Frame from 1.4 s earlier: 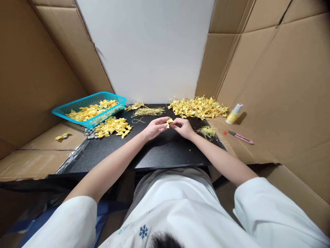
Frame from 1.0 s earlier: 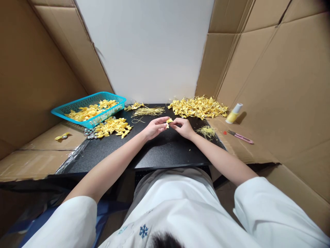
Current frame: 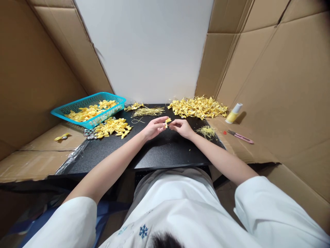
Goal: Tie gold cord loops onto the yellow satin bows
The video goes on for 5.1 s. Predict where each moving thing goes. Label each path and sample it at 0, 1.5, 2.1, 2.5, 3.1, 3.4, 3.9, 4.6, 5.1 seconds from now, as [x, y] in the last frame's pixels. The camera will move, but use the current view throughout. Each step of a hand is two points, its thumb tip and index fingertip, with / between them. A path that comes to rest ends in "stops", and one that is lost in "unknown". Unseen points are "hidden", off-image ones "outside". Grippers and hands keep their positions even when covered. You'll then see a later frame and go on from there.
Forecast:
needle with yellow thread: hidden hidden hidden hidden [172, 125] [177, 130] [180, 117] [175, 130] [177, 130]
left hand: [166, 125]/[167, 118] [166, 126]/[168, 119] [168, 127]/[169, 120] [170, 128]/[170, 121] [170, 130]/[172, 123] [170, 131]/[170, 123] [170, 132]/[170, 125] [158, 124]/[158, 121] [120, 119]/[121, 116]
right hand: [168, 128]/[169, 128] [168, 128]/[169, 128] [169, 126]/[169, 124] [169, 124]/[169, 124] [169, 125]/[169, 127] [175, 113]/[175, 115] [196, 97]/[194, 98] [177, 114]/[177, 113] [175, 117]/[178, 118]

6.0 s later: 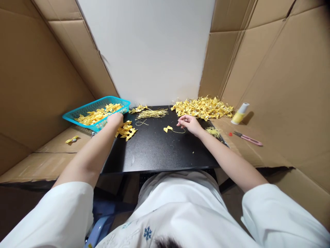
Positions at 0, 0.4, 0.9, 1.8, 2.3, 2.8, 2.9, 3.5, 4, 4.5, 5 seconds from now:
needle with yellow thread: [180, 132] [180, 133] [177, 131] [176, 131] [176, 132] [177, 135] [177, 135] [177, 135] [175, 116] [183, 128] [183, 134]
small silver bell: hidden hidden [173, 121] [173, 123] [173, 125] [173, 124] [174, 124] [174, 128] [174, 131] stops
left hand: [122, 123]/[122, 123] [135, 117]/[135, 117] [173, 122]/[172, 119] [173, 125]/[172, 120] [174, 127]/[175, 123] [175, 125]/[174, 125] [175, 125]/[174, 125] [177, 125]/[177, 125] [177, 103]/[176, 105] [180, 114]/[180, 114] [171, 132]/[168, 132]
right hand: [176, 121]/[179, 122] [176, 121]/[179, 122] [174, 125]/[175, 127] [176, 126]/[177, 129] [174, 127]/[175, 129] [171, 128]/[174, 124] [171, 128]/[174, 124] [171, 131]/[173, 130] [172, 131]/[173, 130] [178, 116]/[177, 120] [178, 120]/[179, 126]

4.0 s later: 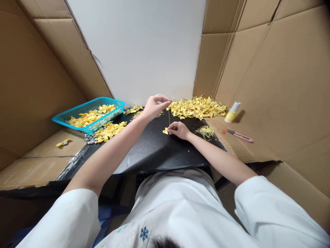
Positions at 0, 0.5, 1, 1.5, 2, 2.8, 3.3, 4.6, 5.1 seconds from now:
needle with yellow thread: [169, 116] [177, 128] [178, 133] [174, 132] [175, 134] [174, 133] [173, 130] [173, 132] [171, 136]
left hand: [171, 103]/[170, 105] [174, 114]/[175, 114] [166, 131]/[163, 132] [169, 129]/[165, 129] [169, 127]/[164, 129] [169, 127]/[166, 128] [168, 124]/[165, 125] stops
right hand: [167, 131]/[168, 130] [172, 115]/[171, 120] [173, 120]/[174, 126] [170, 127]/[175, 133] [171, 127]/[173, 133] [169, 124]/[169, 129] [169, 119]/[168, 124] [170, 121]/[169, 126] [170, 126]/[170, 131]

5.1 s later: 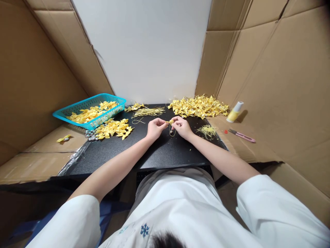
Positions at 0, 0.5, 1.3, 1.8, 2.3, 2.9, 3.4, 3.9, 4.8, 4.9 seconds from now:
yellow satin bow: [170, 123] [171, 122] [170, 123] [170, 122] [170, 123] [172, 128] [172, 127] [170, 127] [175, 132] [176, 134]
needle with yellow thread: [173, 134] [173, 134] [172, 135] [172, 135] [173, 133] [181, 118] [182, 117] [181, 118] [185, 121] [185, 122]
left hand: [170, 123]/[165, 124] [170, 123]/[165, 125] [169, 124]/[167, 126] [168, 123]/[167, 124] [170, 126]/[169, 126] [171, 130]/[168, 131] [171, 127]/[170, 126] [170, 126]/[169, 124] [176, 136]/[173, 132] [175, 137]/[175, 135]
right hand: [172, 125]/[172, 130] [172, 125]/[172, 130] [171, 125]/[172, 131] [170, 124]/[171, 124] [170, 123]/[169, 124] [196, 96]/[194, 100] [196, 98]/[197, 98] [196, 106]/[195, 105] stops

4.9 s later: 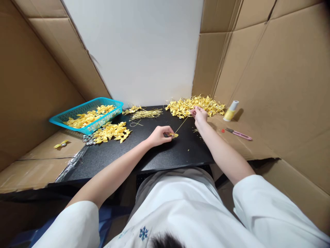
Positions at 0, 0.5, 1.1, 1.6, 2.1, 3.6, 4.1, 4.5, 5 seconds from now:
yellow satin bow: [174, 135] [170, 138] [166, 141] stops
needle with yellow thread: [183, 123] [170, 124] [168, 128] [169, 131] [168, 132] [168, 130] [168, 131] stops
left hand: [173, 138]/[173, 136] [163, 143]/[166, 147] [139, 124]/[140, 123] [130, 124]/[130, 123] [137, 116]/[138, 118] [162, 119]/[164, 125] [163, 120]/[163, 120] [161, 118]/[160, 118] [163, 118]/[161, 118]
right hand: [195, 107]/[194, 106] [168, 115]/[169, 115] [164, 119]/[165, 119] [167, 125]/[165, 125] [168, 125]/[165, 125] [168, 122]/[166, 124] [163, 123]/[167, 122] [161, 125]/[165, 123] [162, 125]/[164, 122]

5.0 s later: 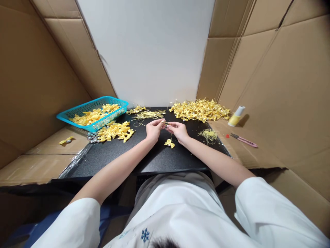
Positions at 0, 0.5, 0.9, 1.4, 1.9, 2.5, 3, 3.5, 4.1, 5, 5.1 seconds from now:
yellow satin bow: [169, 143] [169, 143] [169, 143] [169, 143] [169, 143] [169, 143] [169, 143] [170, 137] [172, 130] stops
gold cord piece: [165, 124] [167, 124] [167, 124] [168, 123] [168, 122] [168, 123] [167, 124] [168, 124] [172, 125] stops
left hand: [167, 120]/[165, 120] [167, 120]/[166, 120] [167, 122]/[167, 124] [169, 122]/[168, 123] [168, 122]/[167, 123] [168, 123]/[167, 124] [171, 140]/[164, 141] [172, 135]/[167, 135] [174, 130]/[170, 130] [175, 132]/[170, 133] [175, 132]/[170, 133]
right hand: [166, 126]/[167, 124] [166, 125]/[167, 125] [167, 123]/[168, 123] [168, 122]/[170, 121] [167, 123]/[169, 121] [170, 123]/[169, 125] [171, 125]/[170, 126] [170, 125]/[170, 127] [174, 130]/[174, 131] stops

